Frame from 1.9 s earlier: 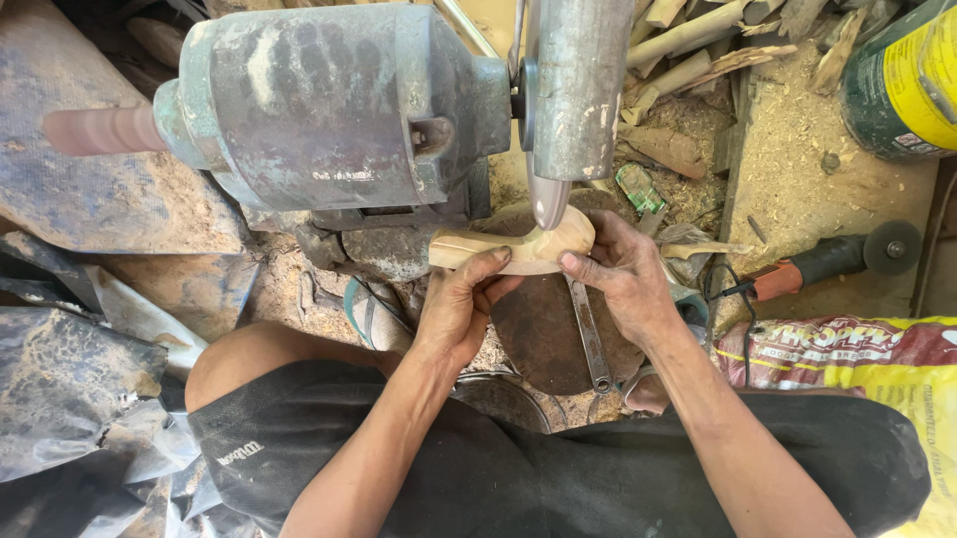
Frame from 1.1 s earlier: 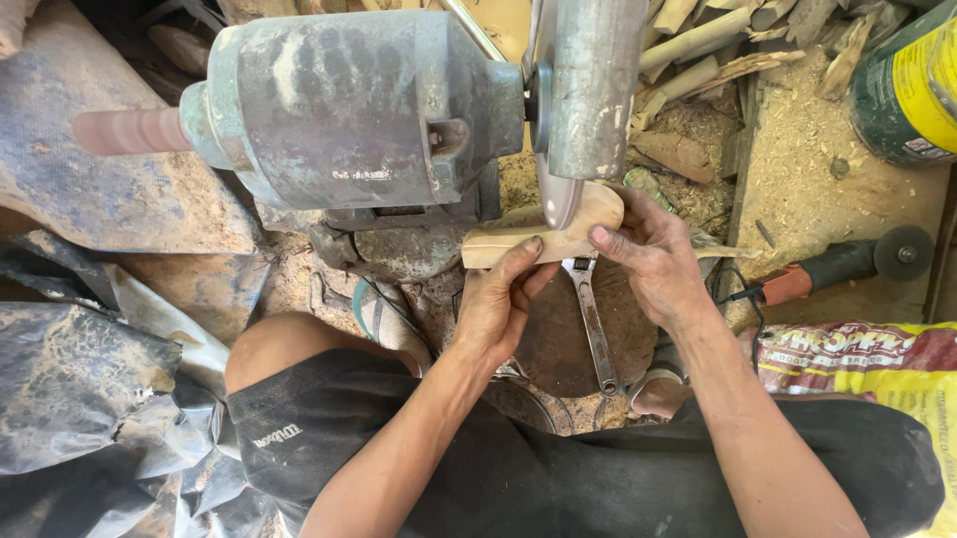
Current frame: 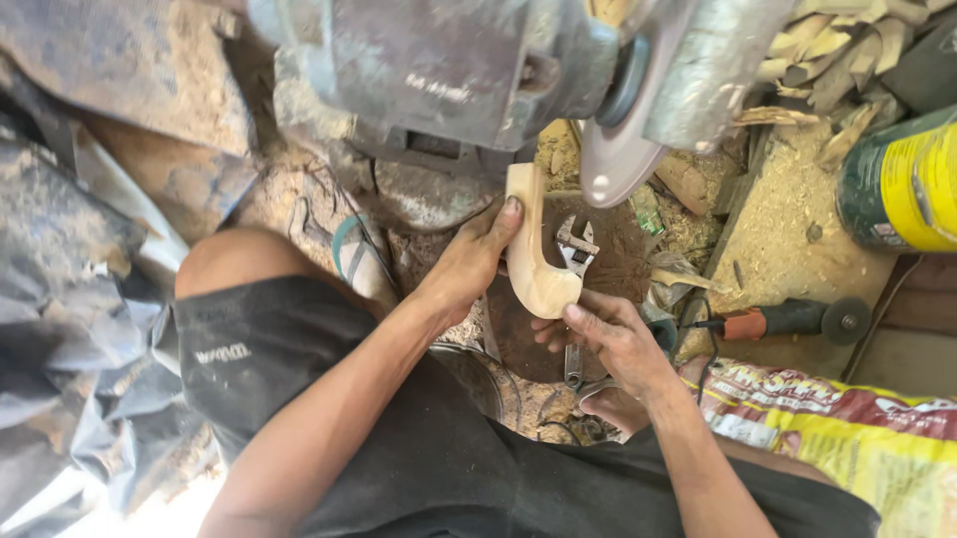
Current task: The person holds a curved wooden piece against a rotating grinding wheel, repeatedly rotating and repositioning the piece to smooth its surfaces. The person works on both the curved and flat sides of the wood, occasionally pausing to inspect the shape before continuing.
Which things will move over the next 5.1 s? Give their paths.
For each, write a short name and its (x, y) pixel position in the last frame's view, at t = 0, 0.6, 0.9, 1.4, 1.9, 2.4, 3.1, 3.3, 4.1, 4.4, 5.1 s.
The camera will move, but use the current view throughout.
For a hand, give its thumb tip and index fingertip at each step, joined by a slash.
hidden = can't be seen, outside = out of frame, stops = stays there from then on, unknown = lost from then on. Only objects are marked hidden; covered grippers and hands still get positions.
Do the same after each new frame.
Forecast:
curved wooden piece: (526, 262) (539, 274) (548, 273) (593, 285) (618, 247) (622, 222) (639, 210) (639, 211) (609, 217) (603, 222) (592, 248)
left hand: (514, 203)/(521, 204) (543, 238)/(527, 199) (537, 233)/(531, 210) (561, 248)/(532, 221) (578, 277)/(564, 223) (579, 254)/(570, 211) (604, 261)/(569, 211) (611, 257)/(576, 218) (577, 263)/(549, 220) (569, 267)/(545, 223) (549, 282)/(541, 233)
right hand: (569, 311)/(543, 307) (575, 322)/(571, 289) (595, 324)/(586, 270) (648, 309)/(650, 241) (690, 241)/(668, 193) (671, 222)/(669, 169) (705, 188)/(706, 140) (703, 187)/(708, 132) (644, 209)/(670, 140) (632, 221)/(660, 150) (621, 261)/(651, 194)

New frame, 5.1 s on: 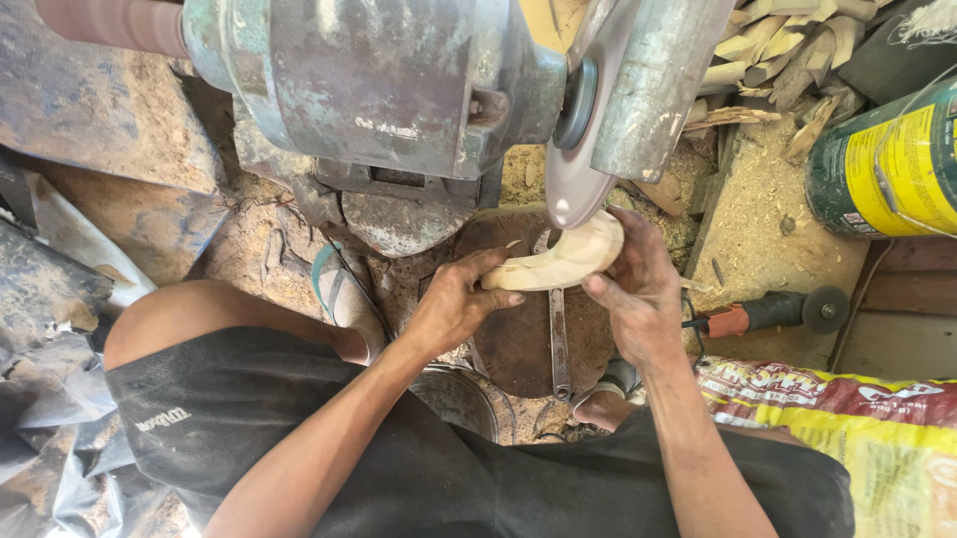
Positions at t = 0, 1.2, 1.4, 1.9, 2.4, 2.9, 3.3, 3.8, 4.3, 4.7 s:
curved wooden piece: (559, 266) (557, 240) (556, 241) (553, 244) (537, 264) (566, 270) (573, 256) (570, 240) (563, 238) (557, 239)
left hand: (521, 302)/(510, 252) (512, 224)/(531, 234) (512, 226)/(529, 234) (507, 230)/(522, 235) (499, 245)/(485, 228) (509, 258)/(505, 262) (573, 304)/(552, 265) (578, 267)/(571, 238) (566, 258)/(569, 240) (561, 258)/(562, 240)
right hand: (587, 281)/(614, 211) (596, 240)/(611, 187) (592, 246)/(609, 191) (586, 255)/(607, 199) (583, 289)/(599, 227) (620, 260)/(624, 219) (605, 248)/(621, 190) (599, 216)/(608, 173) (595, 215)/(600, 176) (586, 220)/(595, 182)

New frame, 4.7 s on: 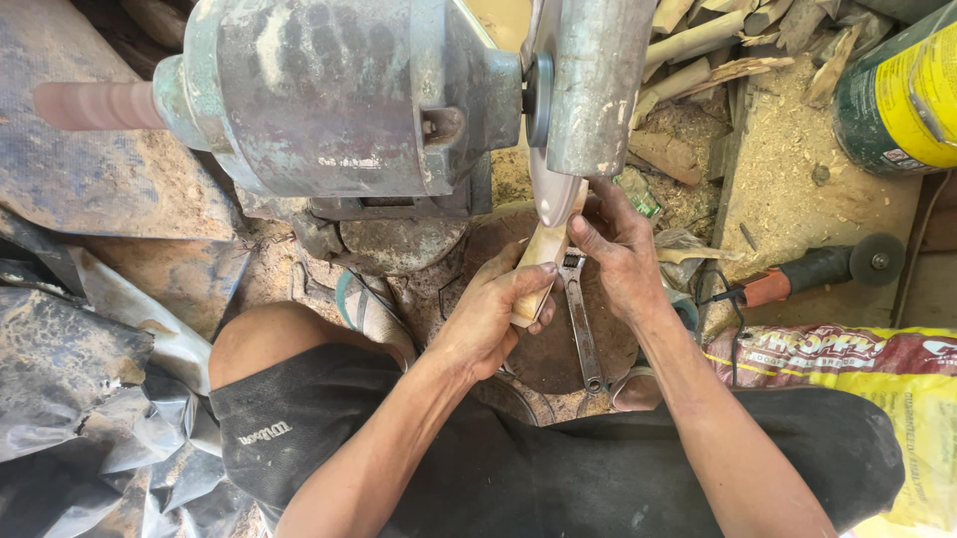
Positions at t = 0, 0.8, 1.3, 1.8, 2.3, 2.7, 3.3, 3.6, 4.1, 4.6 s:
curved wooden piece: (546, 247) (565, 285) (574, 303) (604, 271) (593, 231) (588, 231) (576, 236) (570, 243) (561, 251) (568, 267)
left hand: (548, 269)/(553, 246) (543, 339)/(525, 277) (533, 277)/(510, 233) (578, 317)/(568, 280) (556, 264)/(560, 244) (547, 246)/(563, 238) (535, 251)/(552, 244) (530, 261)/(548, 253) (524, 277)/(537, 252) (525, 313)/(542, 295)
right hand: (572, 223)/(580, 178) (621, 267)/(602, 252) (602, 308)/(572, 291) (629, 267)/(607, 251) (629, 198)/(601, 186) (620, 177)/(591, 166) (601, 184)/(579, 172) (596, 195)/(575, 179) (587, 219)/(570, 201) (588, 264)/(571, 247)

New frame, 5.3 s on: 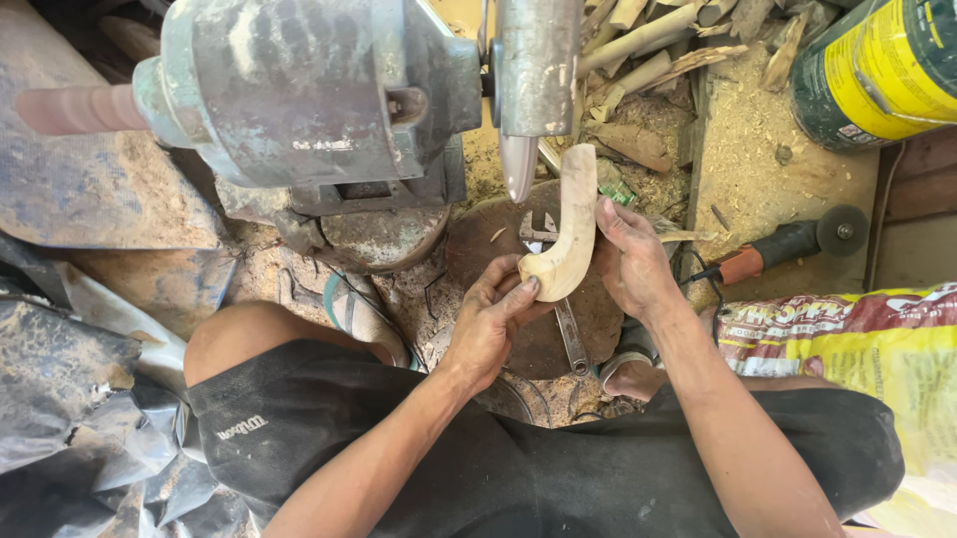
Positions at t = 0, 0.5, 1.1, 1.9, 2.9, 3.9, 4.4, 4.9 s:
curved wooden piece: (574, 232) (579, 234) (554, 301) (557, 237) (547, 218) (573, 208) (572, 210) (564, 207)
left hand: (532, 279)/(536, 259) (526, 265)/(527, 239) (539, 273)/(544, 258) (586, 272)/(585, 256) (573, 244)/(569, 230) (631, 218)/(625, 204) (620, 226)/(618, 211) (594, 224)/(586, 204)
right hand: (610, 202)/(575, 197) (611, 205)/(589, 189) (605, 288)/(598, 253) (577, 201)/(563, 187) (561, 169)/(551, 162) (560, 169)/(546, 161) (560, 161)/(545, 152) (559, 146)/(546, 149)

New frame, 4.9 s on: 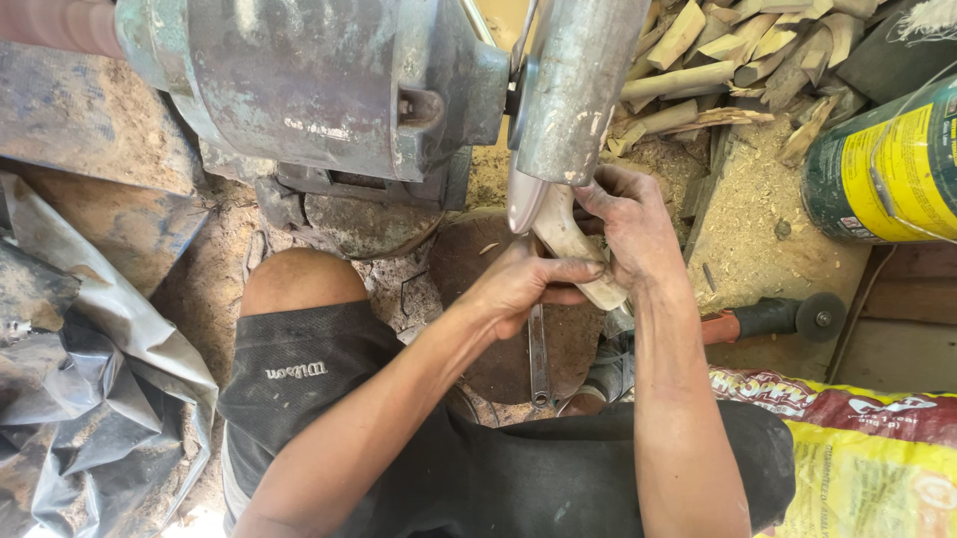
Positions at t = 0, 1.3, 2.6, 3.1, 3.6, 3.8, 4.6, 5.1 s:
curved wooden piece: (567, 242) (569, 251) (561, 241) (572, 249) (554, 254) (549, 253) (587, 273) (582, 272)
left hand: (594, 268)/(590, 243) (590, 258)/(594, 247) (578, 243)/(581, 229) (599, 283)/(598, 267) (576, 277)/(590, 277) (566, 272)/(578, 271) (612, 310)/(612, 277) (605, 292)/(615, 278)
right hand: (576, 180)/(561, 179) (574, 200)/(561, 195) (576, 191)/(568, 191) (609, 200)/(594, 202) (568, 214)/(559, 198) (568, 210)/(560, 196) (607, 234)/(594, 206) (622, 303)/(612, 275)

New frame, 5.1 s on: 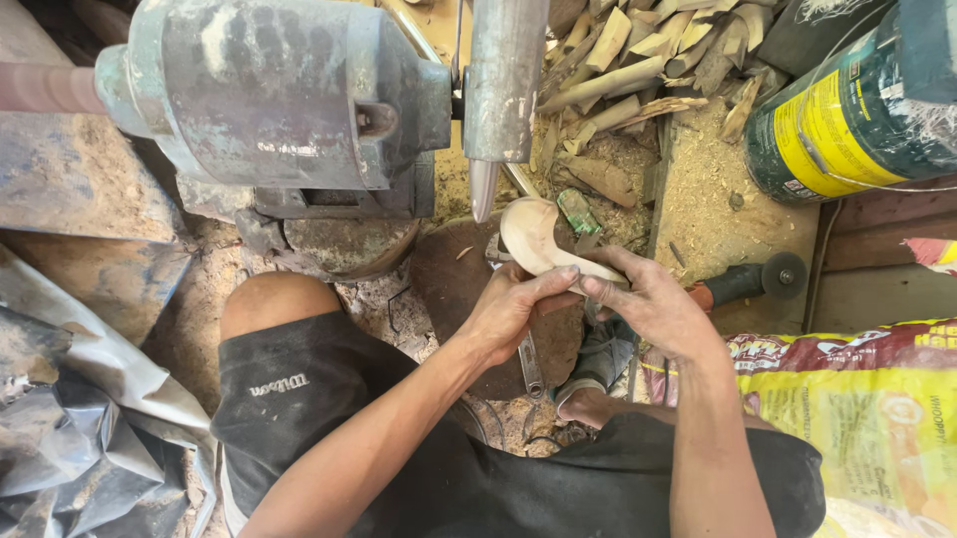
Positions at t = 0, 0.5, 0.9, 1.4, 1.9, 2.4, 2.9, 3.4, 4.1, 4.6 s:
curved wooden piece: (547, 257) (542, 246) (533, 237) (544, 224) (536, 226) (537, 227) (558, 231) (572, 223) (571, 198) (571, 195)
left hand: (569, 270)/(580, 259) (557, 246)/(557, 234) (548, 234)/(553, 227) (561, 225)/(559, 212) (553, 221)/(559, 218) (547, 219)/(547, 213) (567, 239)/(569, 221) (559, 236)/(560, 221) (554, 214)/(564, 221) (552, 208)/(560, 215)
right hand: (587, 279)/(578, 257) (601, 239)/(588, 261) (595, 219)/(586, 232) (596, 185)/(591, 201) (598, 216)/(585, 230) (597, 209)/(585, 234) (608, 193)/(604, 208) (614, 210)/(609, 192) (594, 188)/(589, 171) (590, 184)/(587, 174)

